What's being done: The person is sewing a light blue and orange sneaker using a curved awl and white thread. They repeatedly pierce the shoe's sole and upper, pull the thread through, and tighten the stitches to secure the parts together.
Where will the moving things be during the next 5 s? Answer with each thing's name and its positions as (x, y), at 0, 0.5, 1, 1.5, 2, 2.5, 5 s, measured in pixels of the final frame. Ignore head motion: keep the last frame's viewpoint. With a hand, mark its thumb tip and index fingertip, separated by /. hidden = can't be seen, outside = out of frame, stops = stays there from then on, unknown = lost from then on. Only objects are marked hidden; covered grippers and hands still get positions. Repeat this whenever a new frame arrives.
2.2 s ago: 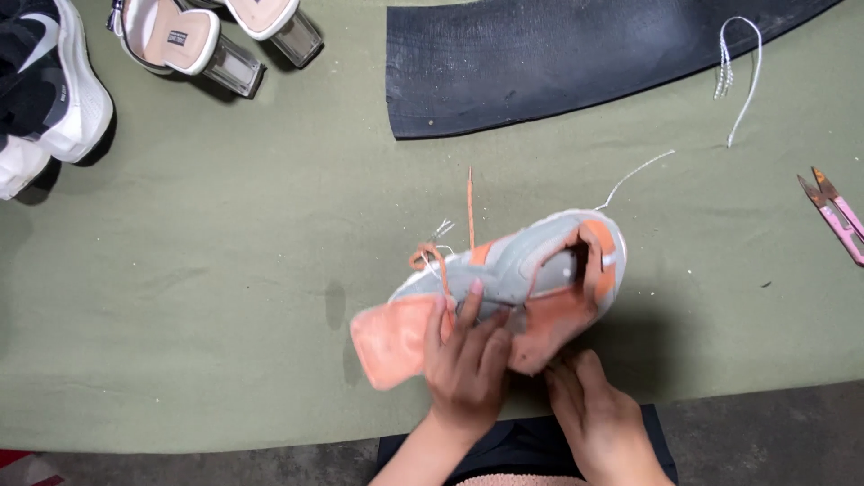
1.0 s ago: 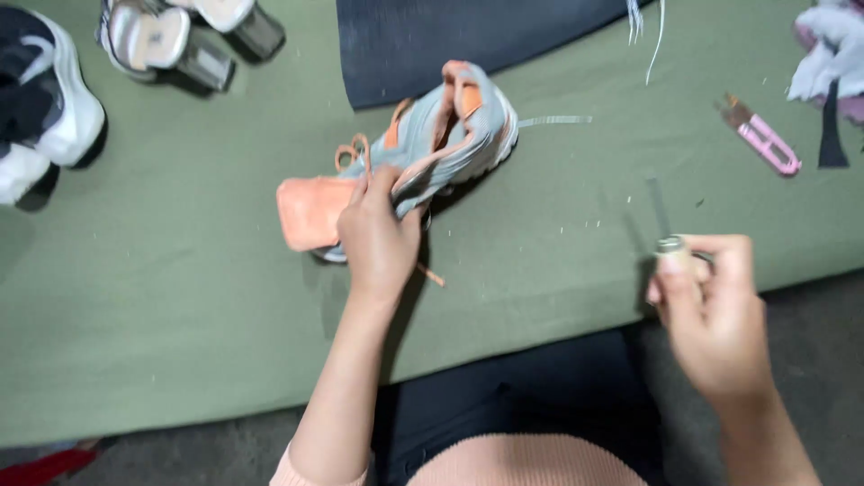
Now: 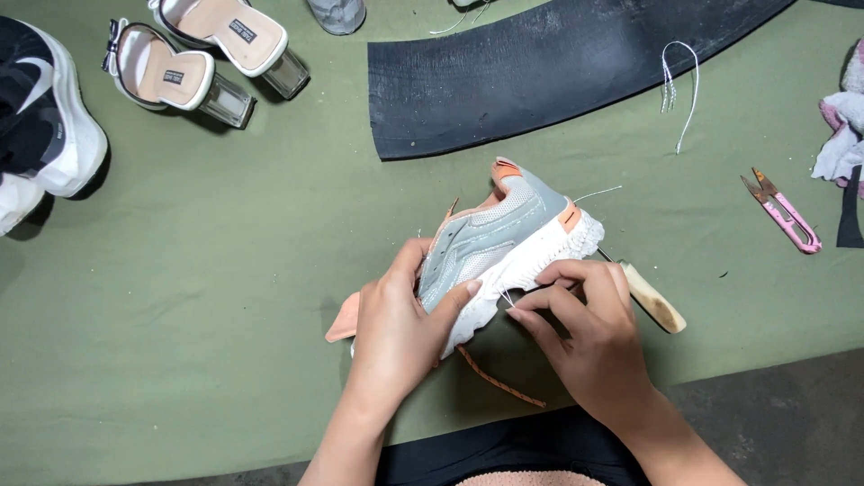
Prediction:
light blue and orange sneaker: (479, 257) (476, 255) (482, 261) (494, 277) (496, 290) (499, 293) (459, 303)
white stitching thread: (509, 300) (525, 288) (520, 299) (544, 324) (529, 328) (527, 324) hidden
left hand: (471, 284)/(450, 260) (471, 281)/(440, 253) (483, 292)/(448, 261) (503, 315)/(463, 275) (509, 326)/(475, 290) (512, 329)/(483, 295) (478, 359)/(475, 374)
right hand: (520, 305)/(524, 307) (543, 283)/(543, 269) (530, 300)/(543, 310) (567, 321)/(560, 326) (550, 335)/(548, 349) (548, 326)/(551, 331) (759, 304)/(769, 295)

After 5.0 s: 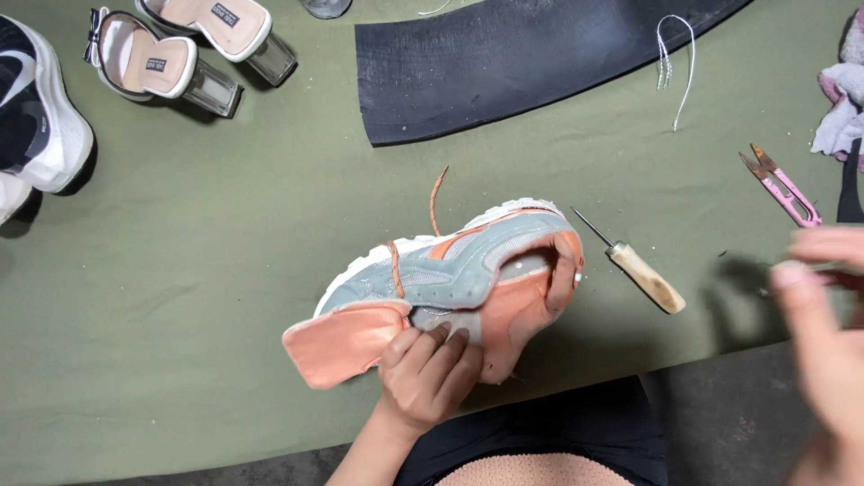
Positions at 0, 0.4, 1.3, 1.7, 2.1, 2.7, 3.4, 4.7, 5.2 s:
light blue and orange sneaker: (452, 286) (450, 281) (451, 286) (453, 289) (463, 291) (467, 276) (465, 281) stops
white stitching thread: hidden (451, 317) (469, 308) (545, 286) (589, 317) (515, 222) (479, 301) (465, 294) (457, 285)
left hand: (472, 342)/(470, 357) (477, 338)/(476, 340) (476, 343)/(479, 342) (474, 339)/(477, 342) (480, 341)/(485, 344) (466, 312)/(464, 319) (459, 290)/(453, 325) (459, 291)/(457, 297) (459, 293)/(457, 298)
right hand: (754, 277)/(764, 267) (501, 325)/(485, 326) (494, 295)/(511, 313) (580, 274)/(581, 282) (670, 299)/(667, 307) (572, 140)/(567, 158) (512, 323)/(511, 328) (599, 333)/(585, 336) (654, 282)/(666, 275)

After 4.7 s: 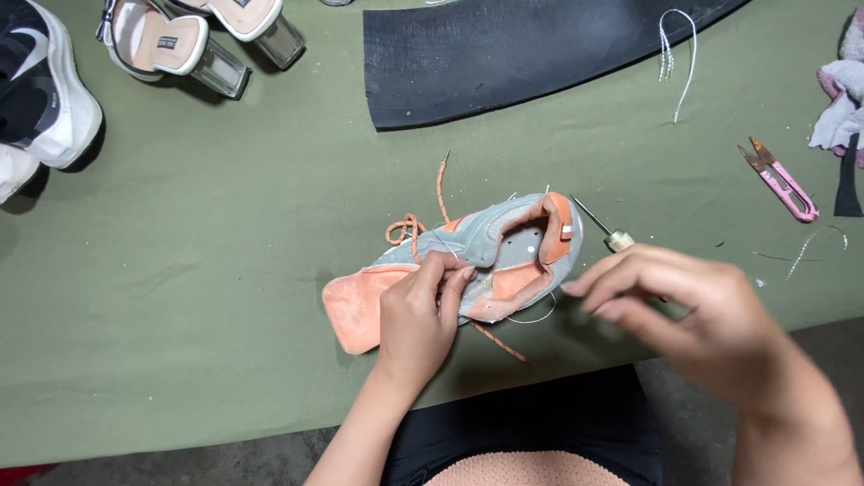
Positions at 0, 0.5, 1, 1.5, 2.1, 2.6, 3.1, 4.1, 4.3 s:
light blue and orange sneaker: (466, 266) (466, 267) (462, 264) (461, 265) (462, 265) (461, 266) (458, 249) (448, 237) (435, 209)
wooden-handled awl: (621, 243) (632, 254) (686, 321) (541, 312) (536, 312) (525, 298) (736, 283) (543, 292) (548, 289)
white stitching thread: (466, 273) (459, 264) (458, 272) (448, 271) (449, 271) (449, 272) (534, 298) (489, 293) (482, 277)
left hand: (461, 270)/(458, 276) (460, 272)/(458, 277) (468, 290)/(468, 288) (462, 288)/(458, 273) (459, 288)/(458, 276) (460, 287)/(458, 275) (481, 270)/(480, 241) (435, 285)/(443, 292) (419, 255)/(404, 253)
right hand: (597, 306)/(584, 309) (653, 268)/(665, 263) (705, 357)/(701, 311) (548, 320)/(562, 305) (538, 319)/(552, 309) (529, 310)/(544, 295) (737, 321)/(731, 275) (511, 304)/(499, 286) (515, 305)/(497, 308)

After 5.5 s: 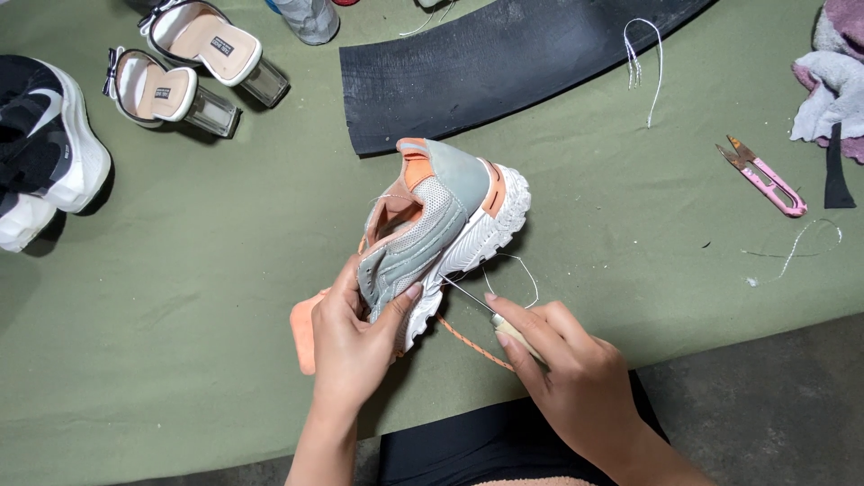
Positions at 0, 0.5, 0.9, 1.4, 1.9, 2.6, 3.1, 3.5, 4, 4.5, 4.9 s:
light blue and orange sneaker: (421, 243) (423, 250) (418, 260) (420, 305) (411, 299) (399, 256) (398, 237) (371, 196) (374, 187) (360, 188) (379, 200)
wooden-handled awl: (508, 329) (491, 328) (493, 324) hidden hidden hidden hidden hidden hidden (530, 275) (526, 276)
left hand: (413, 285)/(398, 250) (411, 290)/(390, 311) (408, 322)/(416, 328) (456, 370)/(444, 383) (436, 349)/(436, 368) (440, 295)/(435, 305) (436, 279)/(445, 277) (397, 234)/(412, 240) (376, 237)/(389, 227) (365, 253)/(383, 242) (390, 272)/(403, 264)
right hand: (509, 333)/(493, 302) (498, 344)/(489, 308) (495, 336)/(490, 314) (533, 368)/(523, 368) (525, 362)/(519, 352) (512, 326)/(513, 323) (498, 293)/(494, 309) (485, 260)/(477, 250) (477, 242)/(465, 230) (519, 276)/(526, 287) (540, 281)/(551, 302)

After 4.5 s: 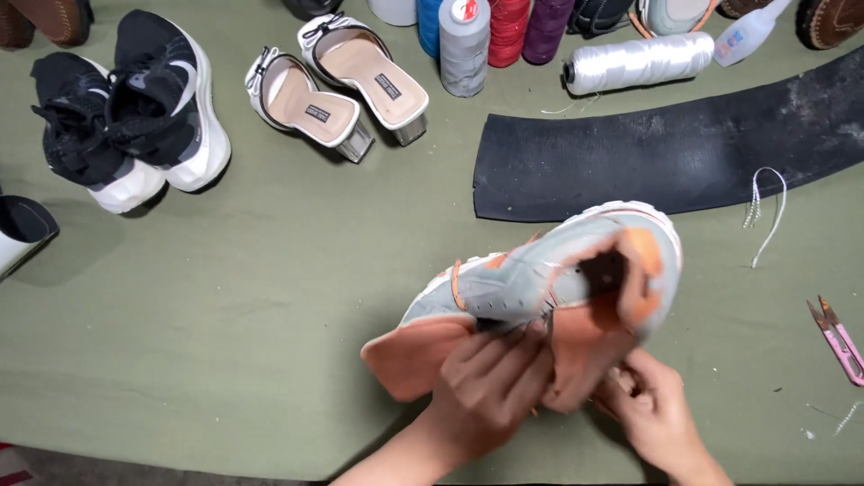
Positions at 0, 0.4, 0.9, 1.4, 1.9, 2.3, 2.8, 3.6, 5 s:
light blue and orange sneaker: (540, 297) (586, 336) (565, 334) (536, 320) (542, 321) (543, 329) (565, 293) (572, 295) (543, 279)
wooden-handled awl: (618, 378) (614, 377) (610, 376) (606, 375) (596, 373) (598, 378) (627, 337) (645, 344) (612, 347)
white stitching thread: (548, 361) (548, 361) (548, 361) (548, 361) (548, 325) (555, 344) (571, 277) (595, 368) (562, 282)
left hand: (541, 366)/(550, 354) (602, 420)/(594, 401) (579, 388)/(581, 387) (542, 369)/(560, 367) (522, 335)/(543, 335) (558, 307)/(537, 341) (562, 255)/(546, 298) (581, 266)/(570, 291) (551, 315)/(564, 331)
right hand: (607, 375)/(612, 388) (625, 385)/(632, 408) (630, 402)/(630, 417) (590, 379)/(591, 381) (579, 376)/(580, 368) (584, 381)/(583, 368) (609, 335)/(607, 321) (625, 345)/(624, 338) (594, 347)/(597, 341)

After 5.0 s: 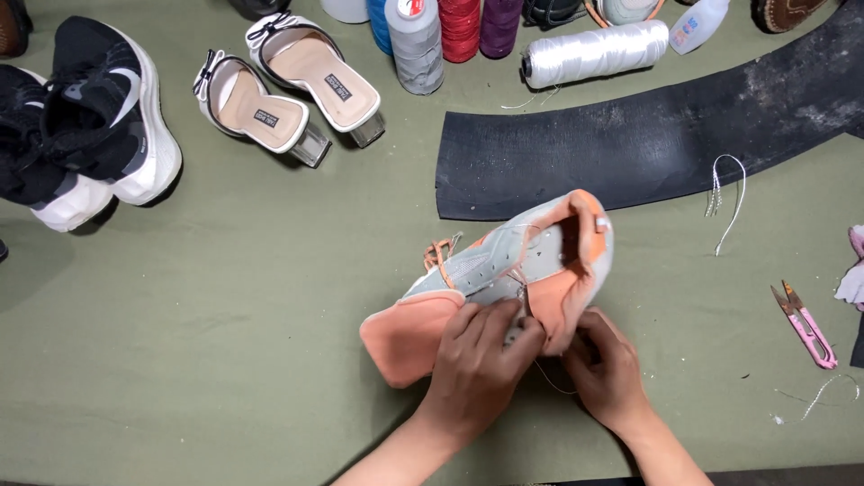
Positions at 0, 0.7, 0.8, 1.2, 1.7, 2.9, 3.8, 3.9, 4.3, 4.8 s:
light blue and orange sneaker: (502, 281) (500, 297) (499, 297) (501, 296) (503, 299) (514, 285) (513, 265) (512, 263) (515, 267) (517, 258)
wooden-handled awl: (581, 344) (575, 345) (574, 345) (575, 345) (577, 355) hidden (568, 361) (568, 361) (568, 361) (550, 340)
white stitching thread: (521, 283) (522, 304) (520, 304) (519, 298) (530, 290) (544, 289) (564, 256) (571, 253) (551, 274) (560, 238)
left hand: (511, 318)/(525, 334) (504, 337)/(520, 339) (505, 334)/(522, 336) (509, 327)/(521, 335) (524, 344)/(530, 338) (563, 324)/(553, 332) (547, 310)/(545, 312) (545, 310)/(546, 308) (548, 302)/(537, 305) (515, 286)/(531, 281)
right hand: (565, 344)/(567, 337) (566, 341)/(561, 358) (566, 340)/(556, 352) (567, 339)/(553, 345) (566, 342)/(549, 341) (569, 350)/(570, 338) (571, 276)/(562, 275) (580, 278)/(572, 279) (564, 301)/(559, 310) (550, 332)/(566, 300)

